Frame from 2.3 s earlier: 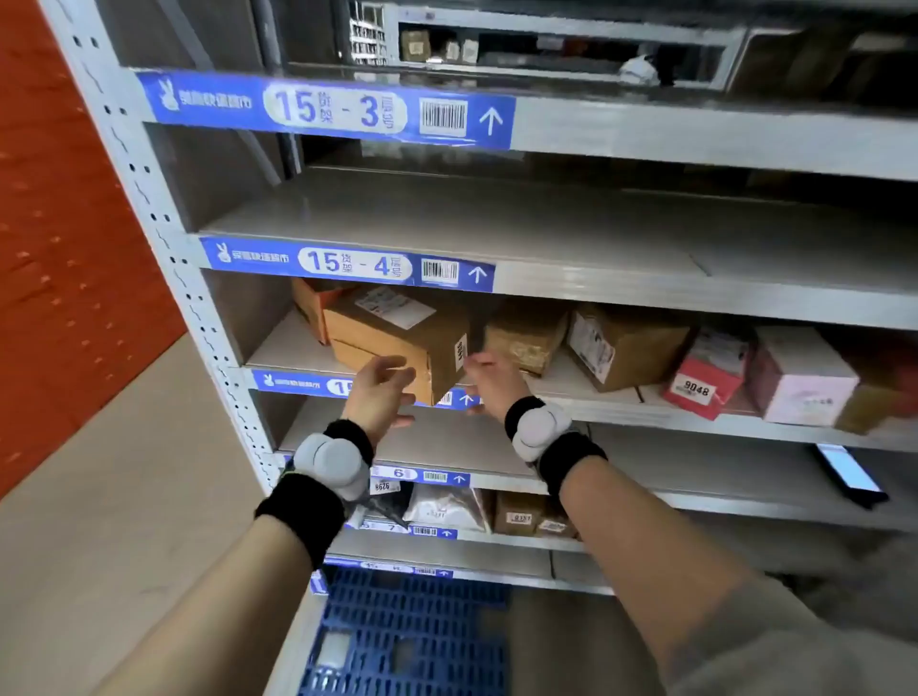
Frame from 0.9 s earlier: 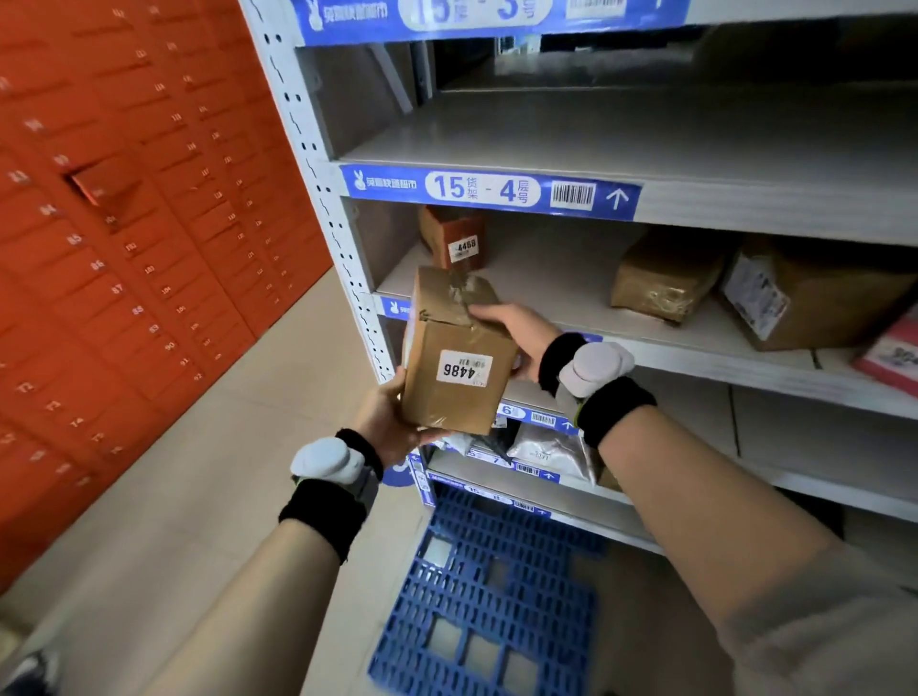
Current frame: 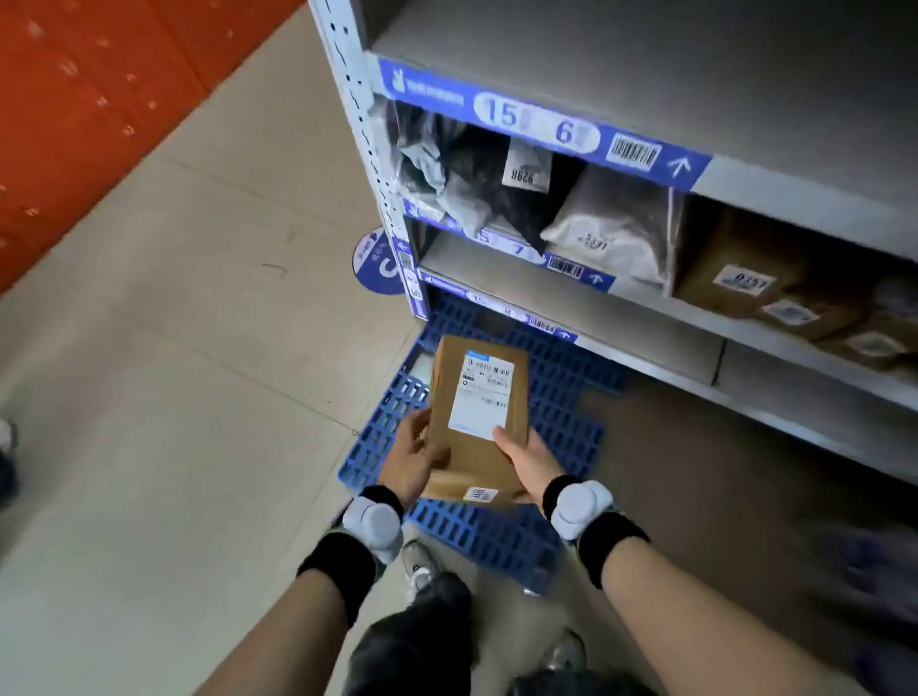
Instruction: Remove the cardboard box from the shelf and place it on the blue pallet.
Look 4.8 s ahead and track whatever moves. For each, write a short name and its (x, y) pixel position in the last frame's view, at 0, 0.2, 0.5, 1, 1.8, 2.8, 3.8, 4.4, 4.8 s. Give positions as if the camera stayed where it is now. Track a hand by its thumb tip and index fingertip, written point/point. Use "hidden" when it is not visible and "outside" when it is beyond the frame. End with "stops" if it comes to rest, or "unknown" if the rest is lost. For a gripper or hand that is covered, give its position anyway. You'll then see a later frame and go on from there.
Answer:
large cardboard box labelled 4486: (478, 419) (467, 417) (455, 392) (463, 382) (452, 341) stops
left hand: (450, 444)/(436, 415) (457, 434)/(438, 409) (445, 412)/(440, 404) (432, 381)/(418, 358) (423, 351)/(421, 328) (480, 143)/(499, 140) unknown
right hand: (490, 425)/(501, 422) (478, 420)/(483, 419) (472, 384)/(474, 376) (489, 361)/(516, 352) (475, 356)/(491, 337) (534, 211)/(532, 222) outside outside outside

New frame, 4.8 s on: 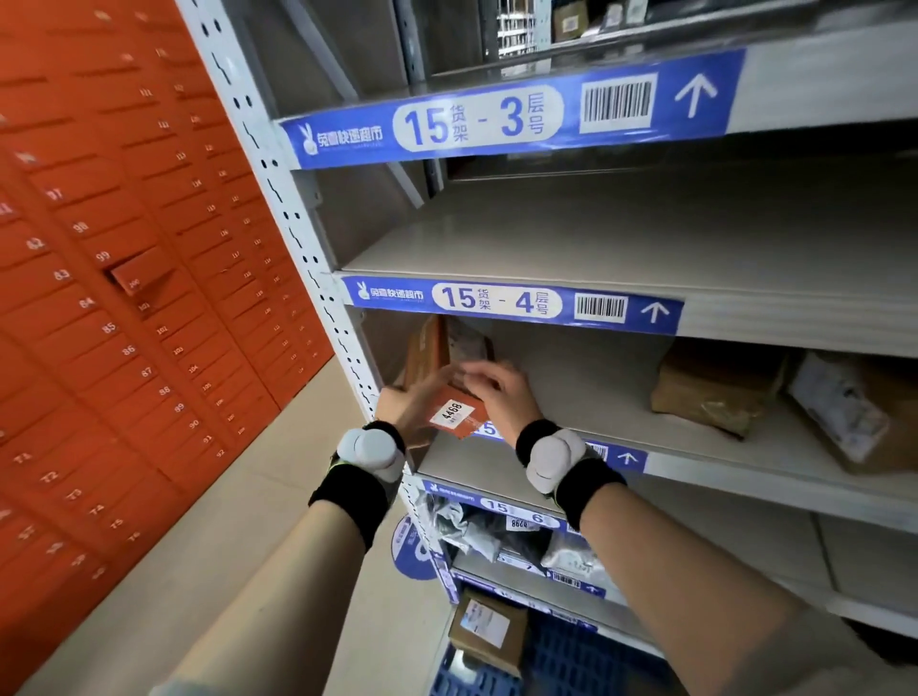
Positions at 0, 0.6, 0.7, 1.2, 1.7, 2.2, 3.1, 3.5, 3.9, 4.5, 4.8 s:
small orange and brown box labelled 4468: (450, 385) (395, 501) (393, 520) (390, 535) (417, 638) outside (467, 688) (463, 675) (467, 676) (468, 679) (471, 670)
left hand: (453, 367)/(439, 395) (336, 481)/(361, 492) (333, 490)/(355, 499) (363, 534)/(365, 511) (401, 628)/(421, 632) outside outside/(452, 694) (457, 686)/(442, 675) (463, 677)/(439, 653) (468, 682)/(443, 656) (472, 694)/(473, 687)
right hand: (466, 378)/(459, 369) (402, 473)/(406, 504) (405, 485)/(403, 521) (349, 582)/(407, 484) (432, 634)/(454, 617) outside outside/(485, 689) outside/(481, 668) (532, 657)/(530, 663) (509, 654)/(525, 644) outside

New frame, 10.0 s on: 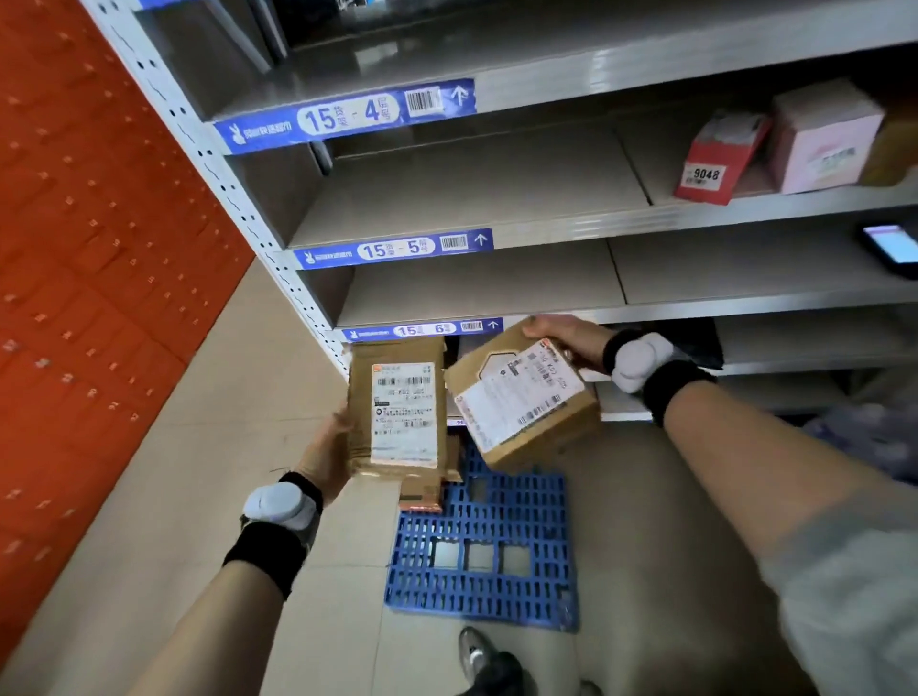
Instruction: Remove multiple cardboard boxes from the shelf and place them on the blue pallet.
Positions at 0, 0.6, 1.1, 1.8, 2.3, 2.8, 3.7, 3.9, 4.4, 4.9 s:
tape-wrapped cardboard box with shipping label: (397, 408) (413, 435) (405, 442) (441, 551) (411, 551) (421, 540) (407, 525) (407, 539) (413, 533) (421, 526)
cardboard box with hexagon print: (522, 395) (521, 453) (484, 426) (491, 506) (469, 504) (460, 499) (458, 494) (458, 494) (458, 494) (465, 490)
left hand: (379, 414)/(390, 405) (380, 436)/(392, 417) (409, 459)/(369, 426) (445, 536)/(424, 542) (414, 545)/(393, 542) (419, 539)/(402, 524) (396, 530)/(395, 522) (404, 540)/(397, 553) (399, 538)/(386, 534) (415, 516)/(395, 518)
right hand: (522, 330)/(523, 345) (489, 400)/(473, 384) (489, 395)/(497, 390) (501, 484)/(506, 493) (475, 484)/(482, 478) (460, 512)/(467, 472) (412, 524)/(416, 503) (423, 528)/(409, 513) (426, 551)/(416, 529) (429, 509)/(431, 489)

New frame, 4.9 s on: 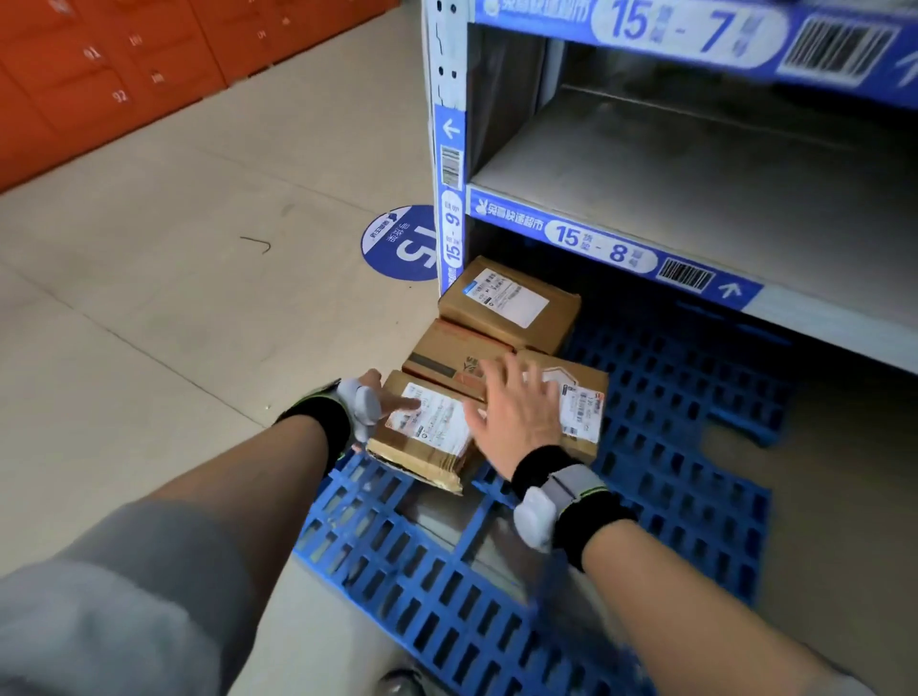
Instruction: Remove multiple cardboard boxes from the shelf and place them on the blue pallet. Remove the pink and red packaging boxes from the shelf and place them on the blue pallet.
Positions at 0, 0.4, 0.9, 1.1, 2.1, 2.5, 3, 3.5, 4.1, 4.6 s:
cardboard box with hexagon print: (565, 405) (547, 408) (540, 405) (547, 395) stops
left hand: (422, 403)/(381, 388) (422, 418)/(383, 394) (425, 365)/(389, 356) (531, 302)/(531, 318) unknown
right hand: (464, 399)/(487, 361) (542, 393)/(606, 368) (555, 378)/(610, 350) (580, 329)/(575, 355) unknown

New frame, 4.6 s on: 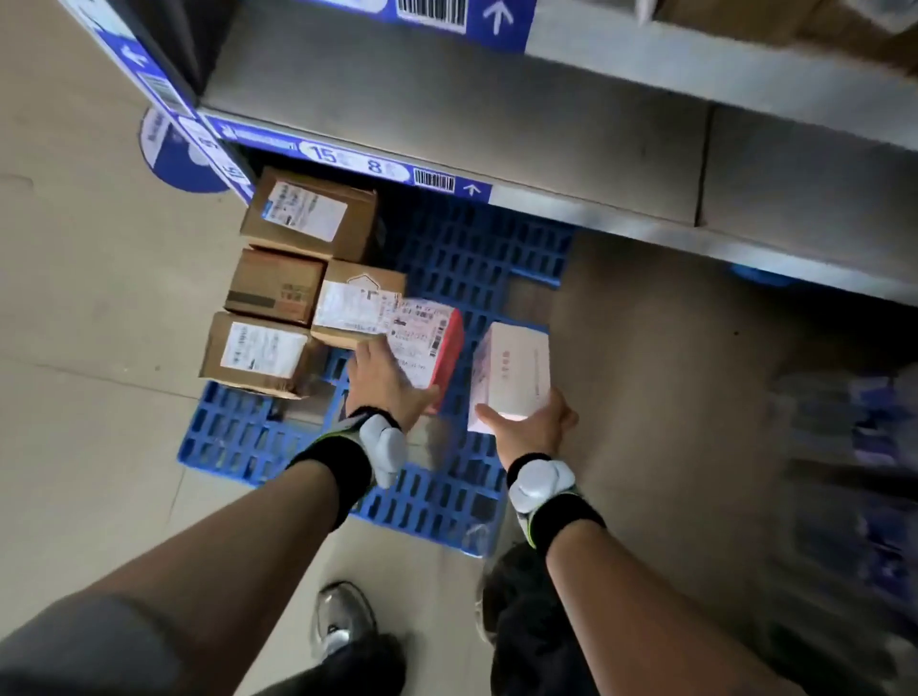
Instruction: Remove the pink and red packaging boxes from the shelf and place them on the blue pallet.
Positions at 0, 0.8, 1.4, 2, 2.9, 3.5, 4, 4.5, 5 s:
red box labelled 9048: (422, 346) (443, 331) (434, 345) stops
pale pink box: (511, 376) (494, 353) stops
narrow plain brown box: hidden hidden hidden hidden hidden hidden hidden (324, 518) (363, 434)
red INTO YOU box: hidden hidden hidden hidden hidden hidden hidden (436, 502) (454, 424)
left hand: (440, 391)/(389, 344) (462, 365)/(463, 347) unknown
right hand: (472, 408)/(539, 389) (509, 401)/(538, 383) unknown

